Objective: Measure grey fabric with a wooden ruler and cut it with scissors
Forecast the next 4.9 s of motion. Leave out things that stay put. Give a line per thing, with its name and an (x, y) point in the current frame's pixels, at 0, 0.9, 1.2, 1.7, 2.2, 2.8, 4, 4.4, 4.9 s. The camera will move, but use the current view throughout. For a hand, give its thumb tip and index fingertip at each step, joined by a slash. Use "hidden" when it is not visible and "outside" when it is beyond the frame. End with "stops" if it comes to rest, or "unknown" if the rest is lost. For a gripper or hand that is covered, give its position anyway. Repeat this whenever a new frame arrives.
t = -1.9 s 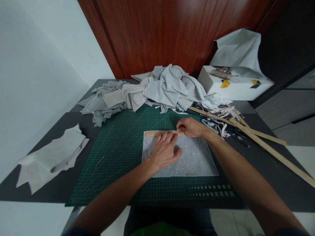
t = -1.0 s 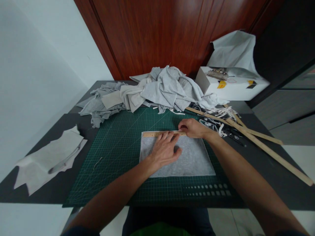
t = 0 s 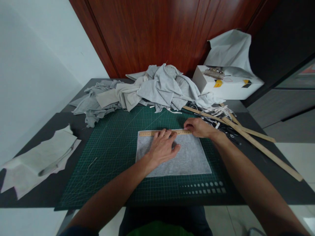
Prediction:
small pink tailor's chalk: (186, 128) (185, 127) (183, 129) (188, 128) (186, 129) (189, 128) (189, 127) (191, 133) hidden
left hand: (179, 145)/(177, 135) (184, 143)/(183, 134) (184, 144)/(183, 134) (184, 143)/(183, 134) (183, 143)/(182, 134) (184, 143)/(182, 134) (185, 144)/(183, 133) stops
right hand: (186, 127)/(184, 130) (186, 125)/(185, 126) (184, 127)/(183, 130) (188, 126)/(186, 130) (189, 126)/(187, 130) (190, 126)/(187, 130) (191, 126)/(188, 125) (193, 132)/(191, 133) (191, 135)/(188, 134)

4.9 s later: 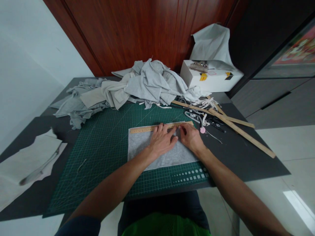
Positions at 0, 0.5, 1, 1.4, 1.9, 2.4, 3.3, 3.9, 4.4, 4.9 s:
rectangular grey fabric piece: (162, 146) (162, 146) (162, 146) (162, 146) (162, 146) (162, 146) (162, 146) (162, 146) (163, 147) (154, 145)
short wooden ruler: (161, 127) (161, 127) (161, 127) (161, 127) (161, 127) (161, 127) (163, 126) (164, 127) (168, 122) (171, 115)
left hand: (176, 137)/(176, 127) (176, 137)/(175, 127) (176, 137)/(175, 128) (176, 137)/(175, 128) (176, 137)/(175, 128) (176, 137)/(175, 127) (167, 134)/(170, 130) (163, 136)/(166, 128) (166, 148)/(174, 138) (165, 141)/(164, 129)
right hand: (181, 128)/(178, 128) (181, 129)/(177, 129) (181, 129)/(177, 130) (180, 129)/(177, 130) (180, 129)/(177, 130) (182, 128)/(178, 128) (188, 124)/(185, 121) (183, 125)/(179, 123) (186, 125)/(182, 121) (190, 121)/(186, 118)

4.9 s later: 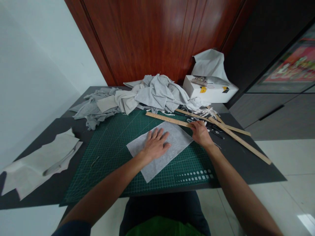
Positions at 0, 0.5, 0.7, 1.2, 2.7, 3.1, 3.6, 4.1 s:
rectangular grey fabric piece: (159, 147) (159, 148) (162, 146) (163, 143) (163, 156) (163, 160) stops
short wooden ruler: (175, 121) (174, 122) (175, 121) (176, 123) (173, 131) (172, 135) stops
left hand: (170, 144)/(169, 134) (169, 146)/(171, 133) (170, 140)/(167, 129) (169, 137)/(162, 126) (164, 147)/(160, 135) (163, 151)/(160, 139) stops
right hand: (192, 127)/(189, 124) (191, 128)/(188, 125) (192, 127)/(188, 124) (192, 128)/(189, 125) (182, 131)/(179, 130) (182, 136)/(178, 134) stops

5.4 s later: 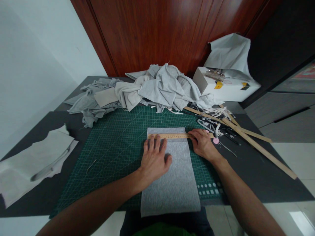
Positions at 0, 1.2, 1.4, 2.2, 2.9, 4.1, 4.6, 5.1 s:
left hand: (169, 155)/(166, 140) (168, 149)/(168, 138) (167, 149)/(168, 138) (169, 149)/(168, 138) (170, 150)/(168, 138) stops
right hand: (191, 137)/(187, 134) (207, 130)/(207, 129) (207, 130)/(207, 130) (205, 130)/(204, 128) (209, 127)/(208, 128) (150, 131)/(148, 133) stops

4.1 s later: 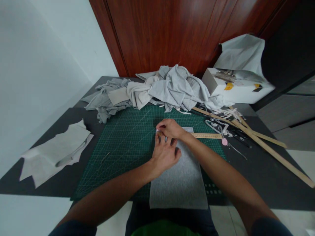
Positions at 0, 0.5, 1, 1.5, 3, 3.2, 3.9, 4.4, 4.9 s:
small pink tailor's chalk: (157, 130) (157, 130) (157, 129) (157, 129) (164, 130) (171, 130) (173, 130) (178, 130) (181, 130)
left hand: (179, 149)/(175, 138) (179, 149)/(175, 138) (179, 149)/(176, 137) (179, 149)/(176, 137) (178, 148)/(176, 137) (179, 148)/(176, 136) (181, 146)/(179, 137) (180, 147)/(180, 136) (182, 147)/(184, 136)
right hand: (159, 129)/(156, 130) (159, 130)/(156, 132) (159, 130)/(156, 132) (159, 130)/(156, 132) (167, 131)/(164, 133) (173, 131)/(169, 133) (176, 130)/(173, 132) (181, 130)/(177, 132) (184, 130)/(181, 132)

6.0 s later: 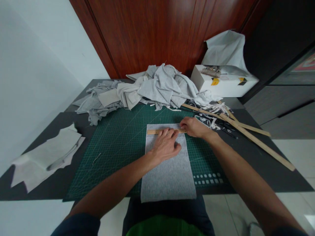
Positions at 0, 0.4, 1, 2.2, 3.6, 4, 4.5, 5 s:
rectangular grey fabric piece: (167, 159) (167, 159) (167, 159) (167, 159) (155, 137) (157, 138) (158, 142) (162, 148)
short wooden ruler: (178, 131) (178, 131) (178, 131) (187, 120) (187, 119) (188, 119) (185, 121) (181, 126)
left hand: (178, 144)/(180, 133) (178, 144)/(179, 133) (175, 142)/(177, 129) (160, 147)/(166, 135) (161, 139)/(163, 128) (165, 140)/(165, 129) stops
right hand: (182, 127)/(179, 129) (183, 127)/(180, 129) (193, 122)/(191, 123) (198, 124)/(195, 120) (195, 125)/(193, 121) (196, 124)/(193, 121) (192, 127)/(190, 123) (188, 129)/(185, 127)

